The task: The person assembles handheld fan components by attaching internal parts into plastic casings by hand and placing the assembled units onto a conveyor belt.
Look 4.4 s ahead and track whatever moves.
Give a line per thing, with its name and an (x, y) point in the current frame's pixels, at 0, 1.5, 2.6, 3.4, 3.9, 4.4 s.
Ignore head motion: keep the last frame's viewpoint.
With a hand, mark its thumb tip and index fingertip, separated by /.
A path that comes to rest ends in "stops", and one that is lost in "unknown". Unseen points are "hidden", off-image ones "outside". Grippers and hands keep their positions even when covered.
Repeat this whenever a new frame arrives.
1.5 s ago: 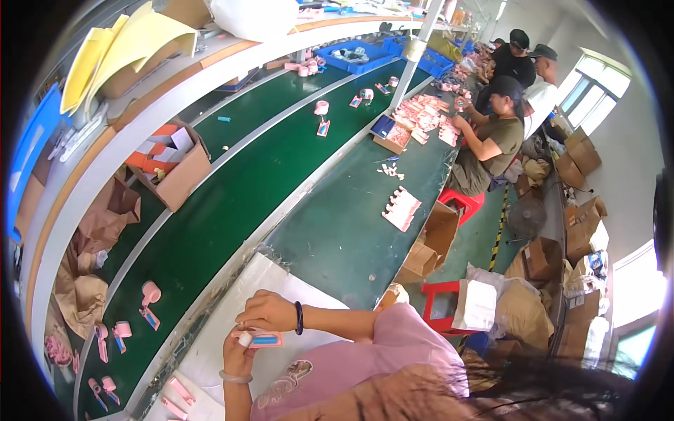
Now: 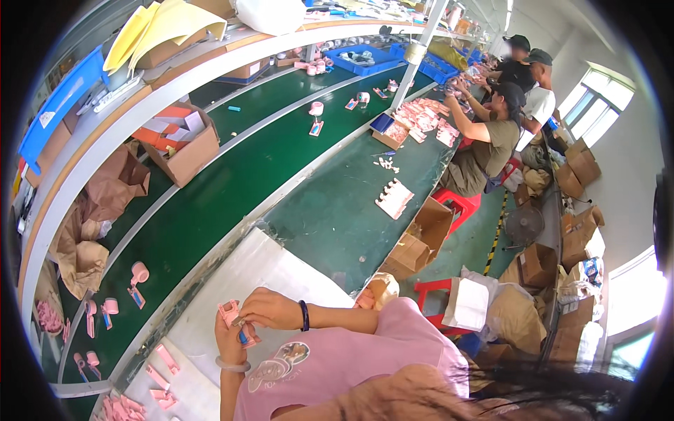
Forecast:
pink handheld fan assembly with blue battery: (238, 321) (235, 317) (239, 315) (201, 263) (168, 263) (163, 264)
left hand: (240, 317)/(236, 303) (254, 327)/(248, 306) (258, 316)/(252, 300) (198, 249)/(208, 250) (163, 260)/(167, 258) (170, 276)/(169, 271)
right hand: (249, 321)/(243, 315) (264, 313)/(256, 311) (265, 310)/(258, 308) (283, 244)/(213, 254) (276, 176)/(180, 226) (249, 204)/(182, 243)

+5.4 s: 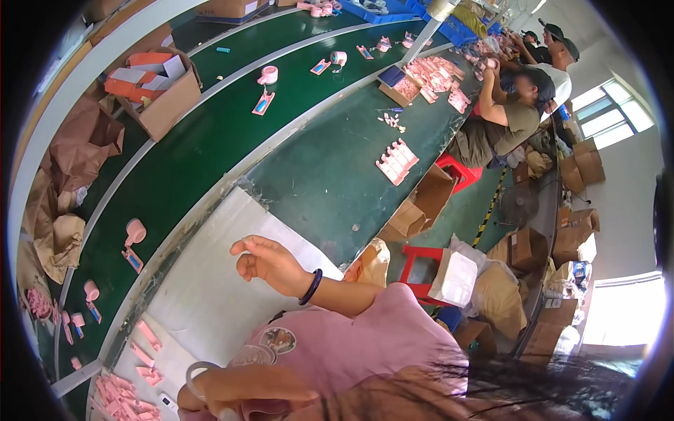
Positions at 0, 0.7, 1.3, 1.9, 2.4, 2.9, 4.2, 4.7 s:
pink handheld fan assembly with blue battery: (266, 87) (266, 87) (247, 101) (215, 171) (241, 310) (203, 324) (210, 307) (226, 287)
left hand: outside/(303, 398) (214, 398)/(297, 348) (200, 276)/(255, 262) (180, 230)/(168, 210) (230, 297)/(227, 280) (213, 289)/(228, 284) (243, 298)/(233, 277) (233, 285)/(236, 272)
right hand: (250, 242)/(237, 251) (261, 190)/(256, 190) (251, 102)/(250, 100) (220, 189)/(218, 185) (233, 287)/(228, 281) (245, 268)/(239, 265) (243, 285)/(236, 283) (242, 285)/(236, 283)

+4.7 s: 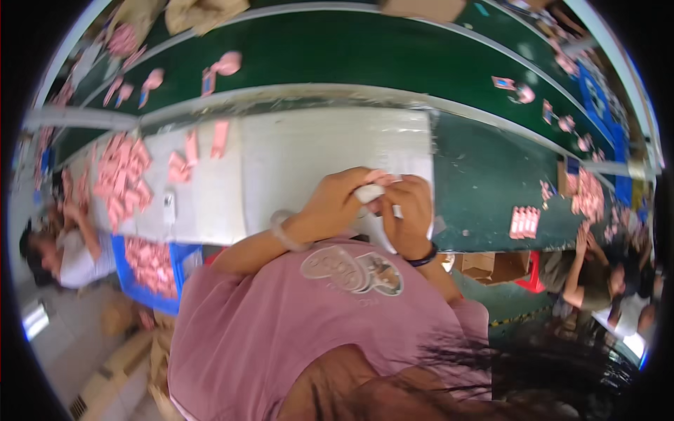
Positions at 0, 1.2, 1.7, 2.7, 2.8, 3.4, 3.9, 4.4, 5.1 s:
pink handheld fan assembly with blue battery: (379, 184) (247, 50) stops
pink handheld fan assembly with blue battery: (516, 89) (478, 93) (404, 174) (356, 179) (361, 164) (363, 180) (366, 185) (370, 187) (379, 180)
left hand: (376, 187)/(386, 179) (328, 108)/(336, 87) (390, 177)/(401, 148) (348, 175)/(361, 160) (346, 163)/(358, 150) (344, 198)/(370, 173) (356, 202)/(377, 173) (369, 198)/(380, 173) (368, 186)/(379, 179)
right hand: (381, 194)/(385, 189) (488, 95)/(487, 90) (409, 147)/(401, 138) (371, 197)/(370, 183) (385, 180)/(383, 168) (370, 192)/(373, 186) (373, 191)/(377, 186) (376, 192)/(379, 189) (394, 180)/(410, 153)

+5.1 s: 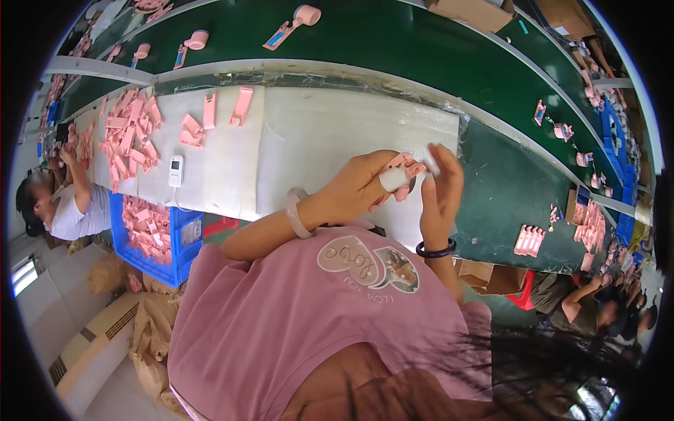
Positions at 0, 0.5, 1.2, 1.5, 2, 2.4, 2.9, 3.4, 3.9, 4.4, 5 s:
pink handheld fan assembly with blue battery: (411, 172) (412, 164) (412, 165) (410, 154) (413, 112) (383, 48) (367, 41) (344, 35) stops
pink handheld fan assembly with blue battery: (551, 123) (551, 123) (551, 123) (551, 123) (551, 123) (551, 123) (533, 109) (435, 137) (401, 196) (435, 231) (427, 190)
left hand: (401, 175)/(411, 170) (375, 162)/(378, 155) (373, 161)/(373, 156) (373, 155)/(373, 154) (381, 109)/(380, 113) (367, 41)/(363, 45) (326, 68)/(330, 51) (401, 129)/(404, 115) (396, 179)/(393, 187) (412, 217)/(441, 200) (395, 167)/(414, 151)
right hand: (426, 174)/(445, 150) (408, 177)/(446, 145) (404, 177)/(442, 143) (402, 169)/(437, 136) (409, 125)/(435, 99) (465, 71)/(472, 66) (526, 113)/(527, 111) (436, 125)/(428, 121) (406, 176)/(404, 168) (404, 215)/(394, 201) (414, 191)/(421, 188)

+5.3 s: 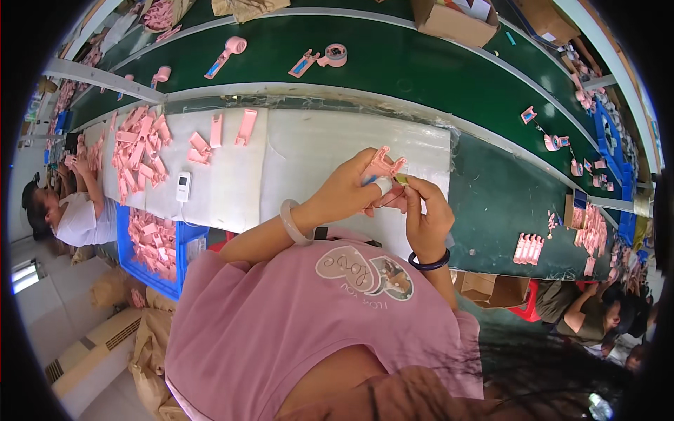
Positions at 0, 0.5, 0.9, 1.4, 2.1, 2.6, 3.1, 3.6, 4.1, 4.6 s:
pink handheld fan assembly with blue battery: (386, 177) (391, 179) (394, 182) (398, 185) (394, 182) (403, 179) (418, 173) (417, 170) (413, 153) (402, 97)
left hand: (373, 188)/(391, 165) (386, 198)/(404, 173) (390, 203)/(403, 179) (395, 202)/(404, 181) (392, 197)/(407, 174) (396, 190)/(405, 182) (373, 179)/(375, 167) (373, 177)/(375, 168) (373, 163)/(374, 160) (378, 95)/(378, 100)
right hand: (407, 187)/(409, 180) (401, 195)/(407, 189) (401, 197)/(407, 193) (403, 199)/(408, 194) (404, 195)/(410, 191) (420, 179)/(416, 156) (401, 185)/(433, 159) (399, 183)/(429, 159) (398, 171)/(425, 150) (406, 102)/(418, 97)

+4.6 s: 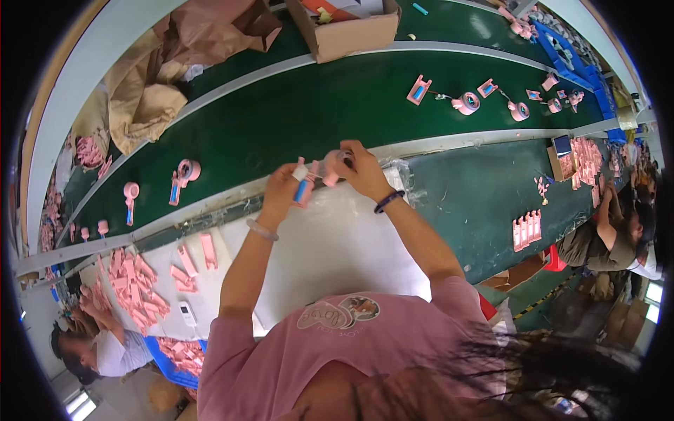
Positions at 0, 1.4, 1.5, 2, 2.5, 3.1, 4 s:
pink handheld fan assembly with blue battery: (319, 176) (191, 266) stops
pink handheld fan assembly with blue battery: (443, 97) (332, 272) (334, 272) (336, 282) (344, 285) (345, 288) (341, 286)
left hand: (303, 168)/(306, 169) (331, 274)/(341, 265) (330, 277)/(337, 266) (329, 299)/(336, 275) (329, 313)/(345, 288) (343, 317)/(347, 297) (322, 296)/(323, 280)
right hand: (332, 163)/(344, 145) (358, 262)/(353, 257) (361, 269)/(353, 260) (355, 296)/(354, 297) (352, 301)/(351, 303) (352, 300)/(351, 302) (350, 293)/(373, 256)

